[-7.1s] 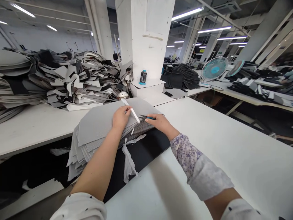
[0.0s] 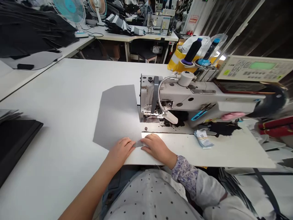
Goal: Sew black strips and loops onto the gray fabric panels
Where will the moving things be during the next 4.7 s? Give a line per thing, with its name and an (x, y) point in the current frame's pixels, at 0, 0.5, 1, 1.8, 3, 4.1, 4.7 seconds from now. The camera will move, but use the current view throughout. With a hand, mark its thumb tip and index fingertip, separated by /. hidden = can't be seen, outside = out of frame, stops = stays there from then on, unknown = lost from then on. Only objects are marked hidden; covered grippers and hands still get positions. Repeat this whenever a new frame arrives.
gray fabric panel: (118, 116) (117, 116) (117, 115) (117, 115) (125, 99) (125, 97) (125, 97)
small black loop: hidden (139, 145) (138, 142) (138, 141) (144, 122) (144, 120) (144, 118)
left hand: (134, 147)/(135, 143) (133, 146)/(135, 145) (134, 143)/(134, 144) (132, 144)/(137, 141) (138, 123)/(142, 124) (139, 119)/(142, 119) (137, 117)/(138, 115)
right hand: (142, 148)/(140, 142) (142, 139)/(143, 141) (141, 139)/(141, 142) (142, 140)/(142, 142) (150, 126)/(145, 122) (152, 126)/(146, 119) (151, 126)/(146, 120)

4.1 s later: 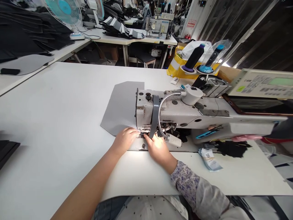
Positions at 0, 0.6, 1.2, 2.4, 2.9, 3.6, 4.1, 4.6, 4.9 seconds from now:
gray fabric panel: (121, 109) (121, 109) (85, 173) (86, 166) (103, 167) (97, 169) (77, 183) (87, 176) (91, 180)
long black fabric strip: (8, 150) (8, 150) (8, 150) (8, 150) (8, 150) outside (91, 149) (97, 146) (104, 148)
small black loop: (142, 135) (142, 133) (144, 140) (145, 141) (143, 143) (143, 141) hidden hidden hidden
left hand: (137, 135)/(140, 134) (134, 132)/(136, 130) (138, 162)/(137, 161) (142, 144)/(145, 137) (21, 171)/outside outside (111, 165)/(127, 156) (136, 157)/(140, 143) (142, 165)/(141, 146)
right hand: (151, 142)/(144, 134) (151, 142)/(145, 135) (144, 148)/(148, 152) (145, 143)/(145, 146) (142, 150)/(150, 154) (144, 147)/(149, 152) (145, 143)/(147, 147) (144, 145)/(146, 148) (144, 146)/(147, 150)

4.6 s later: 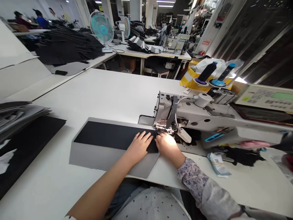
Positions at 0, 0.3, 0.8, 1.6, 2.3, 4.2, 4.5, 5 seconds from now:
gray fabric panel: (110, 154) (112, 158) (111, 153) (114, 160) (115, 153) (125, 131) (125, 129) (116, 140)
long black fabric strip: (114, 136) (119, 140) (117, 135) (128, 139) (114, 135) (121, 116) (121, 115) (117, 124)
left hand: (149, 148)/(153, 137) (154, 155)/(154, 140) (154, 156)/(155, 136) (81, 131)/(80, 132) (128, 134)/(126, 125) (134, 115)/(132, 109) (135, 115)/(134, 112) (144, 137)/(143, 135)
right hand: (156, 139)/(158, 143) (156, 140)/(158, 145) (151, 147)/(154, 154) (131, 170)/(125, 169) (162, 136)/(158, 132) unknown

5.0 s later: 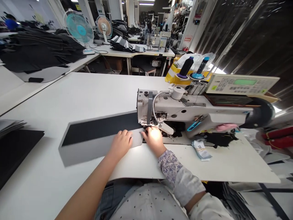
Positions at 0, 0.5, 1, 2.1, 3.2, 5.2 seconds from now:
gray fabric panel: (102, 144) (102, 168) (101, 164) (105, 147) (131, 170) (131, 150)
long black fabric strip: (103, 128) (95, 153) (96, 149) (101, 132) (110, 154) (116, 135)
left hand: (131, 137)/(131, 136) (140, 134)/(144, 130) (140, 142)/(146, 135) (138, 127)/(140, 130) (138, 134)/(140, 132) (138, 128)/(138, 130)
right hand: (143, 131)/(147, 131) (144, 136)/(142, 135) (143, 142)/(142, 140) (157, 136)/(152, 132) (164, 134)/(159, 132) (151, 132)/(147, 129)

